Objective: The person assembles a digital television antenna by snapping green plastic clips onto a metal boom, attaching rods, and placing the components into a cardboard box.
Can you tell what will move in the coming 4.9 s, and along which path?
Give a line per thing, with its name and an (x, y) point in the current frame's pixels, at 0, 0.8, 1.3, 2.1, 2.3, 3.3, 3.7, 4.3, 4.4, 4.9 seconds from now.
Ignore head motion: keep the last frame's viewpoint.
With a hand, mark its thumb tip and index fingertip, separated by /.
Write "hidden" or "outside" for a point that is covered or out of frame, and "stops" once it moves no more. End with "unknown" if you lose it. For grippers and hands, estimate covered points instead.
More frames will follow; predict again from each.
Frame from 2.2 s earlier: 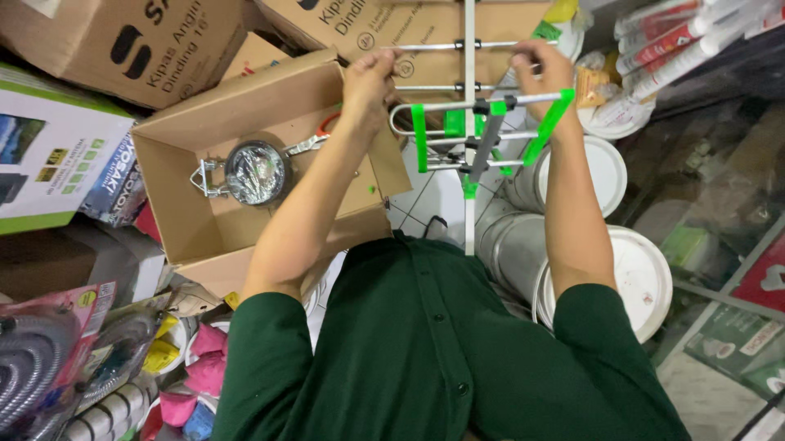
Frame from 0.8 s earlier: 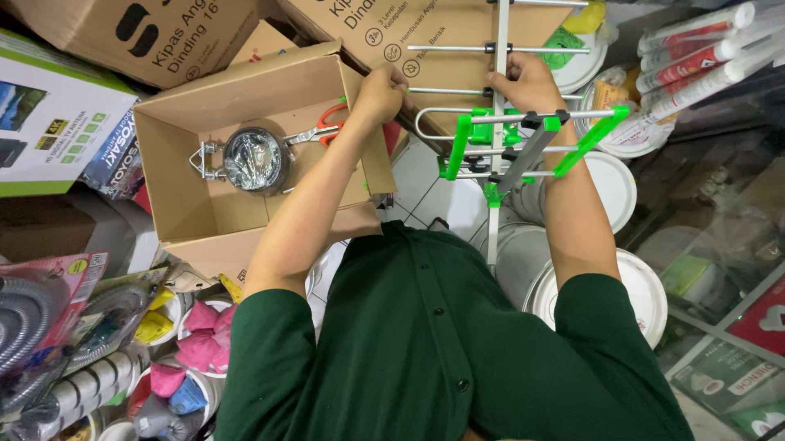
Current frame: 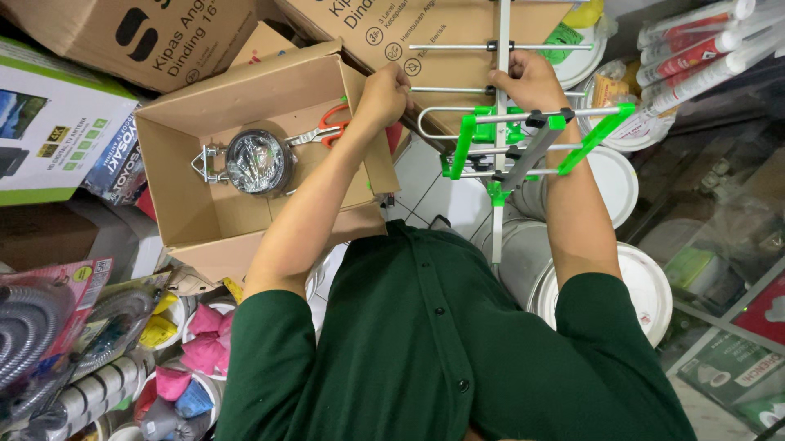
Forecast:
left hand: (403, 86)/(406, 85) (404, 87)/(407, 86) (404, 83)/(407, 84) (407, 100)/(418, 56) (409, 94)/(415, 47) (395, 34)/(402, 38) (398, 45)/(405, 36) (400, 39)/(406, 47) (401, 35)/(406, 49) (399, 45)/(404, 44)
right hand: (476, 65)/(481, 63) (481, 71)/(486, 67) (478, 69)/(484, 65) (491, 75)/(497, 67) (493, 73)/(498, 70) (483, 70)/(497, 69) (485, 72)/(499, 71) (484, 72)/(501, 75) stops

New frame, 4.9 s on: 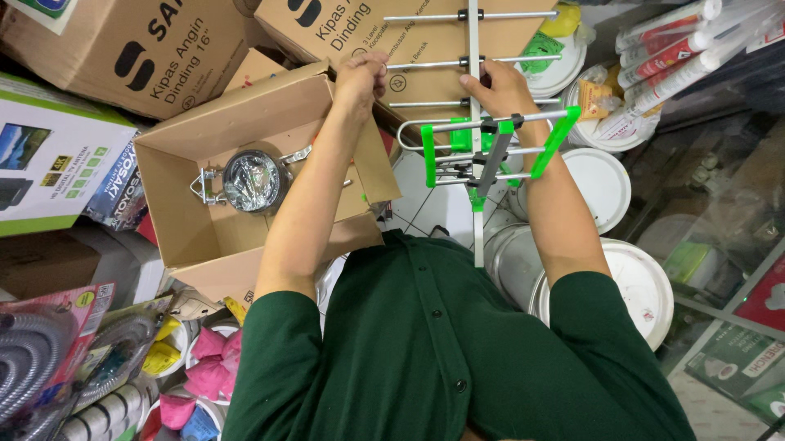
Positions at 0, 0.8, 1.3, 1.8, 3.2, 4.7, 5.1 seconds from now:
left hand: (379, 60)/(383, 59) (373, 57)/(366, 54) (373, 59)/(377, 62) (375, 64)/(376, 63) (376, 77)/(381, 65) (373, 28)/(375, 30) (367, 18)/(368, 24)
right hand: (464, 81)/(481, 82) (461, 68)/(475, 52) (461, 64)/(476, 49) (461, 62)/(475, 48) (460, 66)/(474, 53) (465, 55)/(486, 35) (452, 27)/outside

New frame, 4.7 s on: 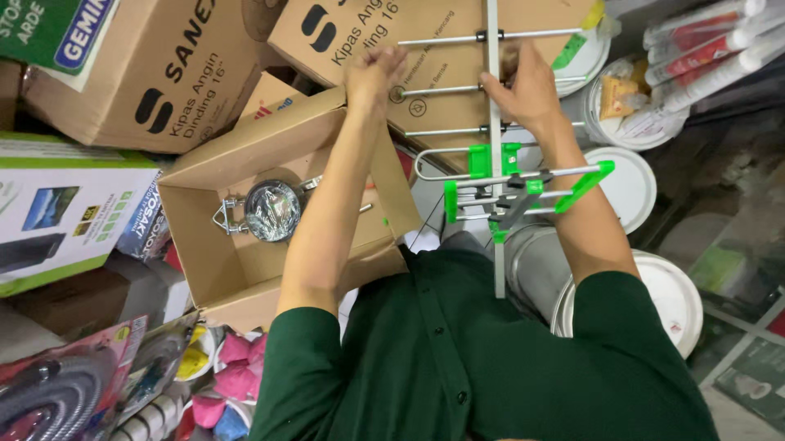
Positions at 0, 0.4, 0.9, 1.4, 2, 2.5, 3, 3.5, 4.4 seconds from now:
silver and green TV antenna: (495, 154) (485, 162) (487, 158) (486, 157) (486, 157) (485, 157) (483, 156) (478, 157) (489, 160)
left hand: (386, 50)/(388, 50) (379, 35)/(380, 42) (377, 47)/(380, 47) (378, 48)/(382, 49) (377, 53)/(380, 52) (379, 64)/(383, 52) (391, 61)/(387, 55) (387, 49)/(384, 49) (498, 73)/(467, 35)
right hand: (485, 80)/(507, 58) (470, 50)/(486, 21) (471, 45)/(483, 23) (470, 47)/(482, 23) (472, 49)/(482, 26) (468, 47)/(480, 23) (466, 46)/(477, 25) (556, 17)/(562, 3) (559, 25)/(560, 24)

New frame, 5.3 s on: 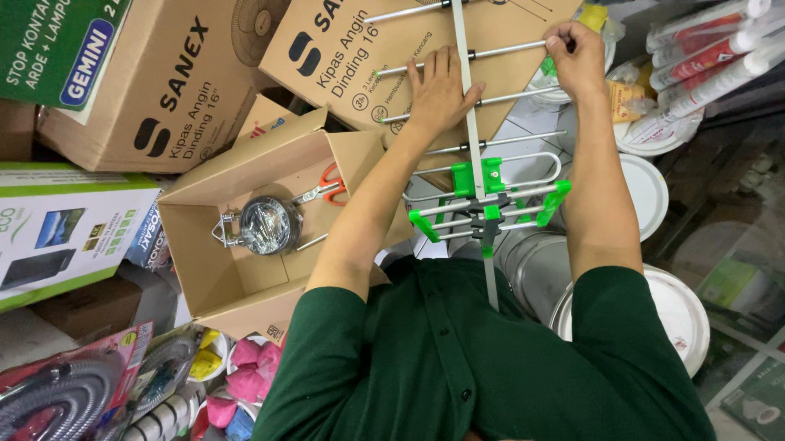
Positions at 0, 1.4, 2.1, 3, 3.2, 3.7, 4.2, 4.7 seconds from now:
silver and green TV antenna: (476, 173) (479, 173) (478, 173) (478, 170) (475, 173) (458, 190) stops
left hand: (482, 85)/(451, 47) (478, 88)/(450, 49) (474, 87)/(449, 50) (474, 87)/(450, 50) (458, 76)/(435, 41) (402, 197)/(405, 149) (266, 299)/(247, 270) (245, 268)/(224, 244)
right hand: (547, 37)/(548, 34) (539, 53)/(555, 34) (549, 30)/(546, 33) (540, 27)/(549, 22) (560, 33)/(564, 25) (598, 286)/(554, 183) (315, 316)/(303, 289) (307, 262)/(305, 242)

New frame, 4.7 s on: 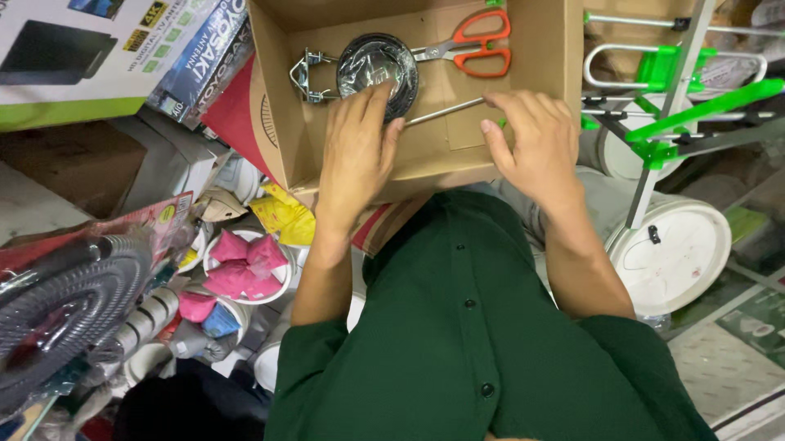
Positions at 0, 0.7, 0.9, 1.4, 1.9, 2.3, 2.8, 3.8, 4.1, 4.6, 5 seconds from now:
orange-handled scissors: (448, 50) (448, 50) (448, 50) (448, 50) (460, 58) (434, 57) (468, 60) (463, 60) (459, 61) (460, 46) (463, 43)
left hand: (399, 122)/(387, 81) (412, 122)/(395, 71) (444, 71)/(458, 17) (454, 45)/(451, 27) (444, 53)/(439, 46) (421, 71)/(411, 44) (458, 68)/(464, 43) (453, 65)/(457, 39) (446, 67)/(454, 38) stops
right hand: (483, 125)/(490, 99) (489, 48)/(485, 31) (506, 35)/(497, 25) (506, 43)/(505, 39) (492, 43)/(489, 34) (482, 26)/(474, 22) (491, 43)/(498, 32) (485, 35)/(493, 33) (481, 33)/(491, 20) (484, 32)/(494, 25) (488, 38)/(498, 19)

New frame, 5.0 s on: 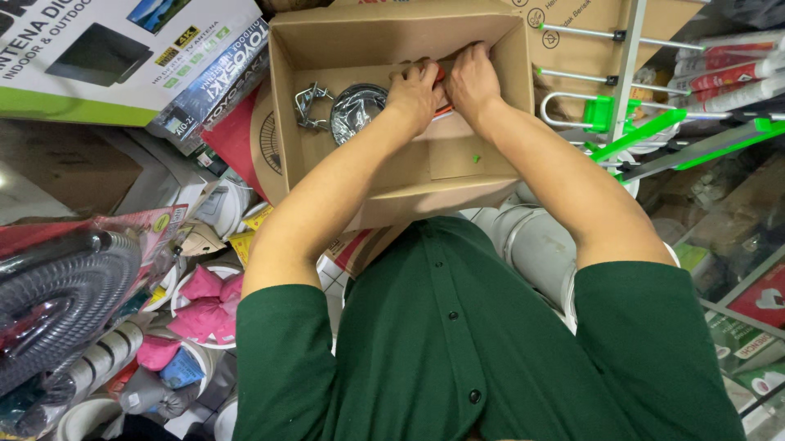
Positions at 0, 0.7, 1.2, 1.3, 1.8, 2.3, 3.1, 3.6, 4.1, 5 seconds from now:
right hand: (458, 86)/(467, 72) (455, 78)/(461, 68) (464, 91)/(464, 77) (463, 92)/(463, 79) (457, 102)/(455, 92) (468, 148)/(461, 149) (462, 154)/(461, 157) (466, 139)/(461, 137) (467, 150)/(466, 151) (455, 152)/(455, 153)

